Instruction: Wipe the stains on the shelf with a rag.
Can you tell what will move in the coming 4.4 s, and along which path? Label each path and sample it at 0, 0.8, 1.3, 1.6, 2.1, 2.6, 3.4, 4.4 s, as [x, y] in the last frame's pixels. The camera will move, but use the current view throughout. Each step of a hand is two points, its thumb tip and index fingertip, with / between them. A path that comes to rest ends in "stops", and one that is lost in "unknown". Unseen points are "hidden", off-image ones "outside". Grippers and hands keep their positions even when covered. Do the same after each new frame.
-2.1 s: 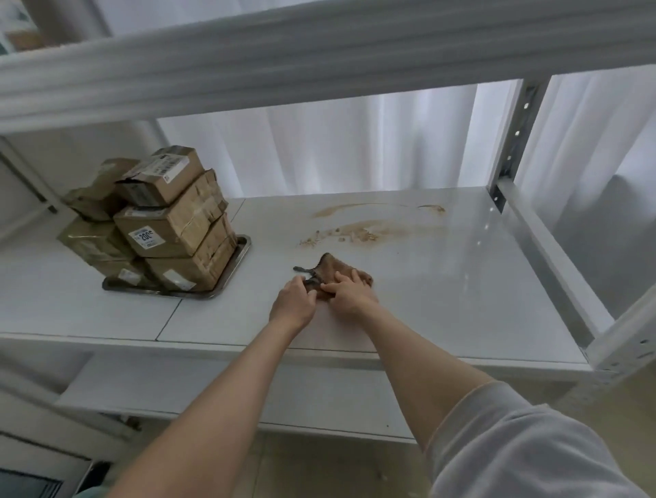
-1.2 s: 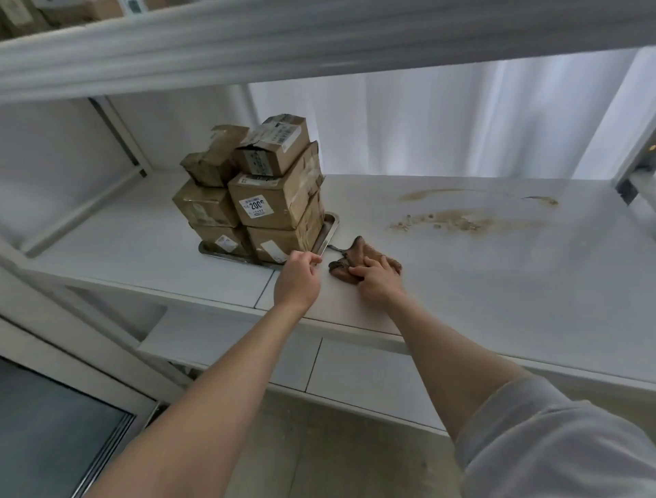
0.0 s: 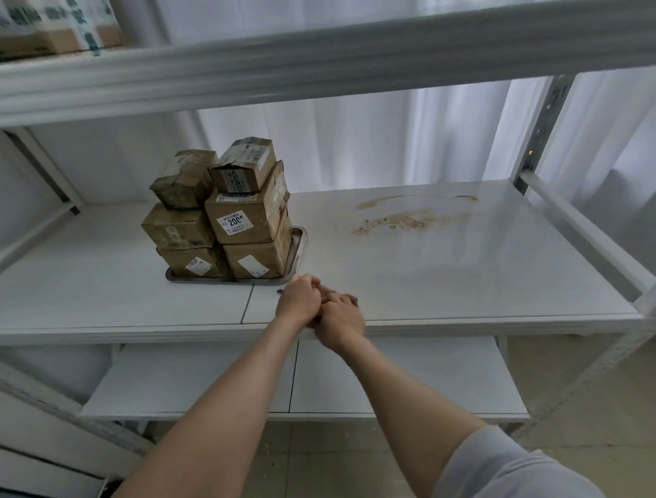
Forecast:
brown rag: [326, 302] [529, 253] [381, 268] [430, 238] [334, 223] [328, 246] [399, 255] [212, 329]
left hand: [311, 284]/[315, 279] [422, 256]/[425, 253] [377, 240]/[378, 239] [346, 237]/[344, 233] [316, 230]/[315, 228] [313, 230]/[313, 229] [339, 269]/[339, 267] [186, 328]/[193, 326]
right hand: [312, 318]/[311, 309] [515, 265]/[514, 251] [391, 273]/[375, 271] [430, 244]/[419, 242] [336, 236]/[326, 225] [324, 264]/[310, 262] [399, 269]/[382, 258] [222, 328]/[211, 327]

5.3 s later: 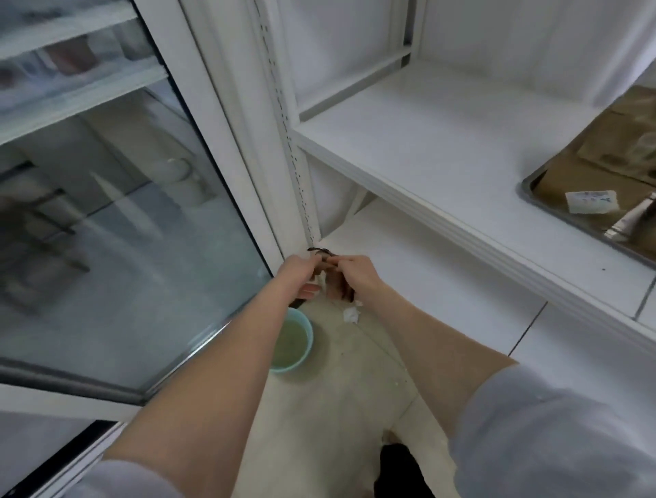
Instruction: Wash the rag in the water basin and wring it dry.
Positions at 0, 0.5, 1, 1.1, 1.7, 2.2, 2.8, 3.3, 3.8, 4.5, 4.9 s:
brown rag: [336, 279] [283, 261] [275, 309] [278, 319] [286, 340] [283, 342] [289, 332] [288, 330] [284, 337] [285, 347] [286, 339]
left hand: [320, 259]/[317, 271] [270, 251]/[272, 253] [260, 308]/[265, 306] [263, 316]/[266, 317] [282, 351]/[282, 344] [276, 336]/[277, 336] [287, 324]/[283, 320] [283, 317]/[284, 322] [283, 345]/[280, 335] [284, 347]/[282, 347] [285, 334]/[285, 333]
right hand: [340, 269]/[326, 261] [285, 256]/[289, 248] [284, 296]/[285, 299] [288, 305]/[288, 307] [292, 343]/[290, 338] [282, 333]/[281, 336] [289, 315]/[281, 329] [284, 321]/[285, 325] [291, 340]/[290, 332] [287, 340]/[290, 341] [284, 332]/[284, 333]

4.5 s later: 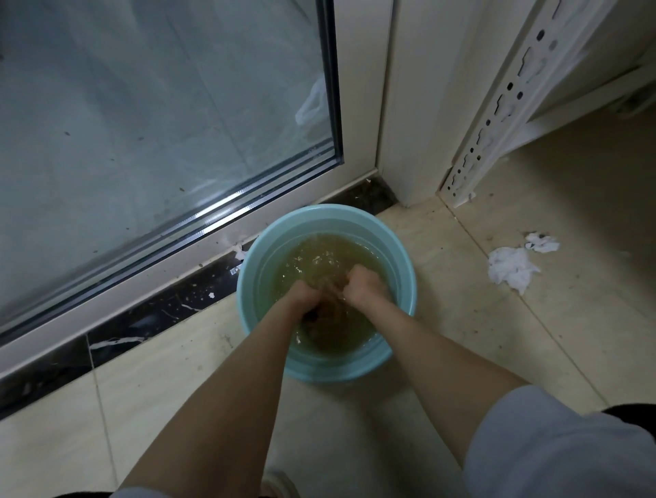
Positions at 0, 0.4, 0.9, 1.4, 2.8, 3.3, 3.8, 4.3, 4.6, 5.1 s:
brown rag: [329, 303] [340, 292] [336, 263] [327, 293] [339, 267] [349, 275] [343, 279] [337, 276] [345, 273] [340, 264]
left hand: [327, 303]/[322, 300] [339, 277]/[341, 276] [284, 248]/[299, 258] [324, 318]/[327, 284] [334, 244]/[351, 258] [350, 243]/[353, 244] [333, 247]/[343, 268] [318, 238]/[324, 256] [339, 232]/[339, 228] [330, 226]/[340, 248]
right hand: [338, 289]/[345, 293] [337, 272]/[337, 271] [378, 229]/[378, 237] [349, 308]/[340, 276] [325, 269]/[327, 257] [349, 238]/[343, 282] [352, 248]/[345, 277] [330, 243]/[324, 277] [335, 241]/[341, 273] [344, 236]/[336, 258]

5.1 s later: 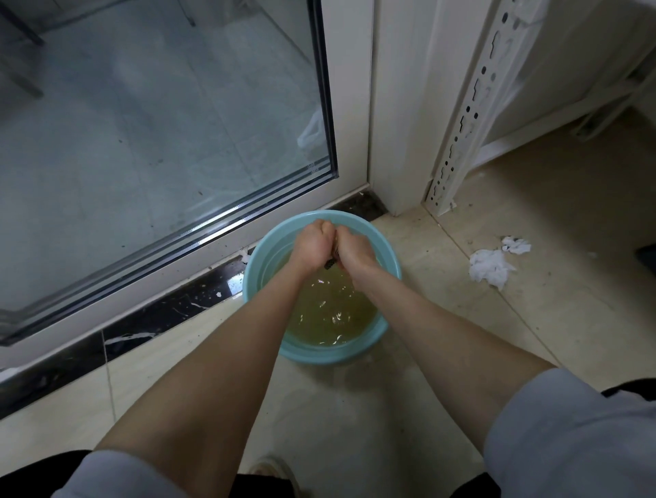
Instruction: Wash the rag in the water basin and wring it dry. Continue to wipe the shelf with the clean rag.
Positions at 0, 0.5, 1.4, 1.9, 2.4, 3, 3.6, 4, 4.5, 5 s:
brown rag: [333, 255] [332, 266] [358, 232] outside hidden hidden hidden hidden hidden hidden
left hand: [325, 222]/[333, 240] [324, 235]/[334, 254] [355, 203]/[351, 224] outside unknown
right hand: [337, 231]/[330, 248] [343, 233]/[336, 258] [372, 226]/[376, 235] outside unknown

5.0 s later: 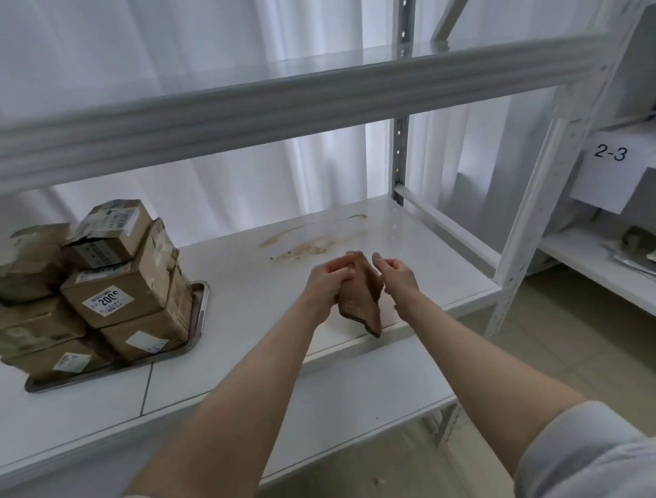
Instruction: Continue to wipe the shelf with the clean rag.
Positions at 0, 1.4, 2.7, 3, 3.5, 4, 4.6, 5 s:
brown rag: [360, 293] [333, 307] [275, 289] [270, 287] [222, 298] [286, 290] [429, 263] [364, 268]
metal tray stacked with cardboard boxes: [100, 300] [100, 300] [88, 297] [72, 299] [67, 303] [86, 303] stops
left hand: [354, 276]/[359, 259] [245, 310]/[250, 300] [202, 317]/[196, 305] [184, 320]/[183, 308] [179, 315]/[176, 307] [229, 307]/[225, 300] [327, 280]/[323, 269] [340, 258]/[336, 250]
right hand: [372, 255]/[374, 266] [307, 317]/[297, 305] [251, 294]/[246, 273] [243, 293]/[236, 274] [193, 321]/[180, 307] [266, 307]/[253, 299] [399, 263]/[406, 247] [336, 278]/[336, 261]

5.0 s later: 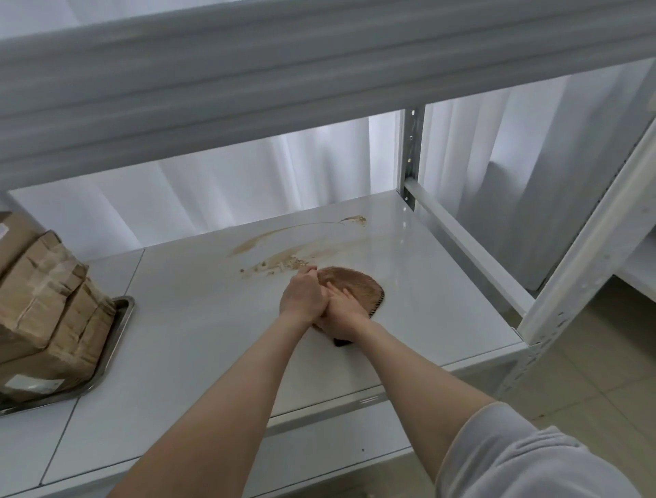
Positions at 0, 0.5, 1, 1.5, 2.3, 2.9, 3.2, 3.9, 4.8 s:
brown rag: [348, 296] [448, 290] [355, 338] [459, 333] [167, 373] [352, 299] [273, 299] [311, 262] [184, 293]
left hand: [318, 282]/[316, 269] [323, 297]/[321, 281] [339, 304]/[335, 290] [300, 323]/[302, 311] [124, 371]/[136, 360] [246, 304]/[254, 296] [208, 299]/[213, 295] [224, 271]/[229, 265] [156, 290]/[156, 288]
right hand: [309, 309]/[315, 283] [407, 283]/[415, 263] [314, 363]/[313, 344] [408, 328]/[407, 302] [133, 412]/[121, 405] [330, 294]/[335, 283] [235, 313]/[231, 299] [286, 264]/[289, 249] [151, 324]/[152, 295]

